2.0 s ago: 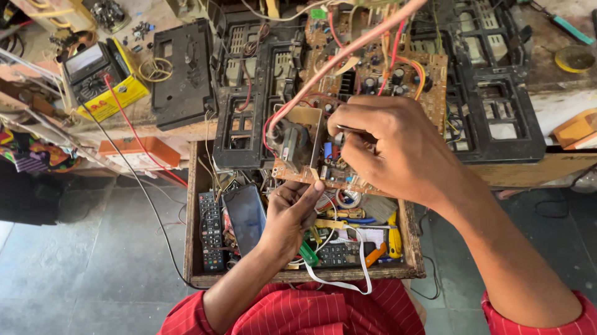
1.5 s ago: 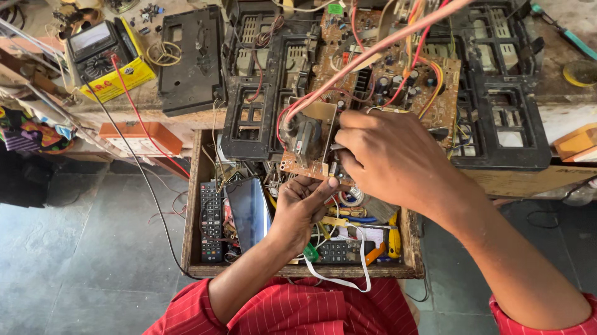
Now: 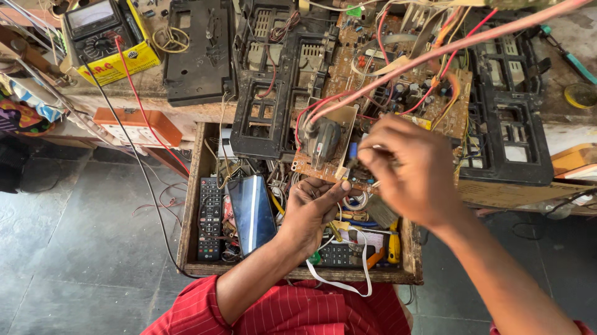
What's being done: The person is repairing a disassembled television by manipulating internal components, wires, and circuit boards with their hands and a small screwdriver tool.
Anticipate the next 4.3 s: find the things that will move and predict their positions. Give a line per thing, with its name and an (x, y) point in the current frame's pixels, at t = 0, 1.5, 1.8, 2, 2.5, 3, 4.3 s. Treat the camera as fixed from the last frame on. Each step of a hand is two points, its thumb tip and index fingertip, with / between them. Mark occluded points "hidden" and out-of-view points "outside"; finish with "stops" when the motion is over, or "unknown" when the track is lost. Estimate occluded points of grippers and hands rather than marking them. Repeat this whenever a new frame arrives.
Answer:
brown TV circuit board: (394, 100) (398, 113) (395, 117) (398, 117) (396, 118) (395, 121) (379, 99)
left hand: (346, 186)/(344, 185) (345, 203)/(343, 207) (337, 203)/(343, 209) (327, 198)/(333, 203) (329, 197)/(323, 204) (326, 197)/(329, 202) (332, 184)/(337, 185)
right hand: (364, 152)/(368, 153) (432, 195)/(418, 179) (418, 186)/(410, 170) (381, 172)/(379, 163) (374, 174)/(373, 170) (382, 181)/(368, 178) (362, 170)/(356, 150)

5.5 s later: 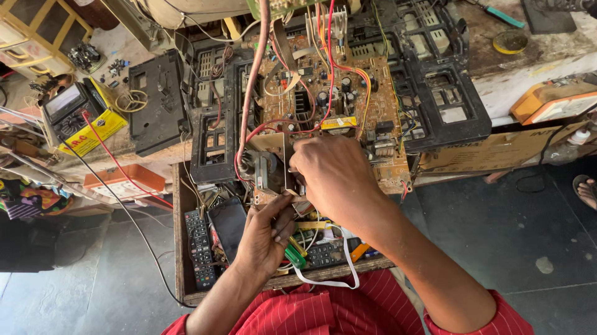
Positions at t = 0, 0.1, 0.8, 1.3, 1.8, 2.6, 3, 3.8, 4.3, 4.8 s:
brown TV circuit board: (326, 111) (326, 111) (324, 112) (324, 111) (324, 112) (293, 110) (288, 113) (329, 110) stops
right hand: (315, 174)/(308, 174) (313, 174)/(307, 175) (310, 176)/(310, 177) (312, 173)/(312, 174) (304, 180)/(307, 179) (293, 177)/(293, 170) (296, 186)/(300, 170) (314, 176)/(313, 174) (314, 179)/(317, 178) (310, 182)/(316, 179)

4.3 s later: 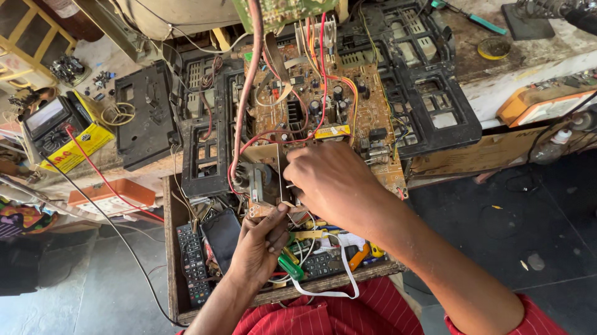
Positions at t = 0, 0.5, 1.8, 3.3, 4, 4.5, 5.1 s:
left hand: (281, 210)/(278, 218) (280, 209)/(272, 216) (278, 211)/(272, 214) (286, 212)/(279, 223) (287, 216)/(289, 220) (269, 226)/(276, 226) (258, 230)/(269, 226)
right hand: (306, 187)/(308, 186) (302, 191)/(307, 188) (297, 196)/(306, 187) (313, 191)/(308, 188) (296, 193)/(293, 185) (330, 268)/(330, 265) (304, 270)/(304, 250)

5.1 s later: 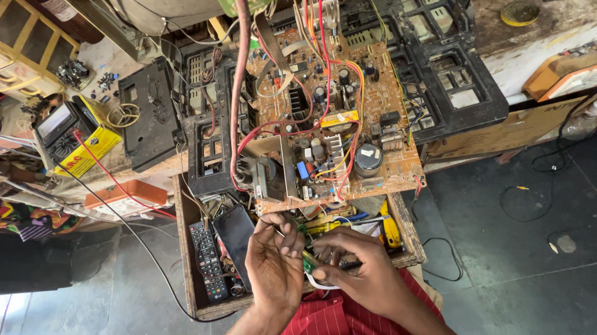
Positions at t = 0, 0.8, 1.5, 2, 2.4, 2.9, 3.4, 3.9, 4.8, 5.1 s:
small yellow-handled screwdriver: (308, 256) (364, 220) (355, 209) (349, 206) (346, 205) stops
left hand: (268, 229)/(279, 225) (304, 233)/(294, 213) (297, 225)/(285, 205) (307, 213)/(289, 193) (303, 210)/(290, 192) (300, 209)/(290, 192) (300, 209)/(291, 192) (300, 209)/(292, 192) (300, 209)/(293, 196) (301, 208)/(296, 198)
right hand: (317, 270)/(317, 248) (380, 228)/(382, 211) (369, 218)/(369, 200) (360, 215)/(363, 202) (358, 217)/(361, 202) (354, 218)/(359, 204) (353, 220)/(357, 204) stops

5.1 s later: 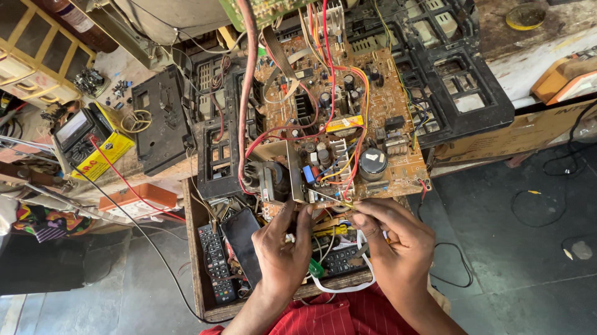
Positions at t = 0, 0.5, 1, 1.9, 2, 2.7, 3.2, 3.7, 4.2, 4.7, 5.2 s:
right hand: (358, 217)/(358, 202) (360, 218)/(356, 205) (358, 219)/(358, 204) (359, 218)/(357, 201) (361, 216)/(358, 200) (364, 208)/(354, 203) (365, 205)/(352, 208) (363, 202)/(350, 210) (357, 212)/(351, 201) (353, 214)/(348, 200) (360, 208)/(356, 199)

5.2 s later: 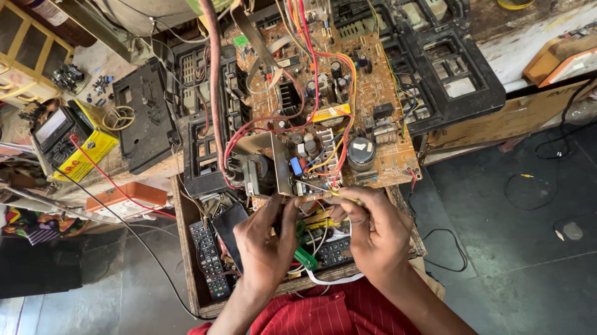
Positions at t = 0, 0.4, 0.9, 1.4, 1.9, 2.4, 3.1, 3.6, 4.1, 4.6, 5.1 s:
left hand: (293, 204)/(286, 192) (274, 220)/(289, 192) (283, 169)/(296, 169) (279, 170)/(306, 173) (279, 173)/(306, 173) (271, 178)/(298, 176) (290, 192)/(305, 174) (299, 214)/(286, 194) (297, 200)/(293, 203) (299, 201)/(298, 206) (299, 207)/(291, 197)
right hand: (350, 201)/(345, 191) (345, 202)/(343, 194) (344, 200)/(349, 189) (354, 196)/(351, 193) (353, 194)/(350, 192) (345, 189)/(355, 205) (343, 191)/(350, 196) (344, 203)/(348, 192) (350, 201)/(347, 187) (348, 198)/(349, 189) (350, 211)/(349, 196)

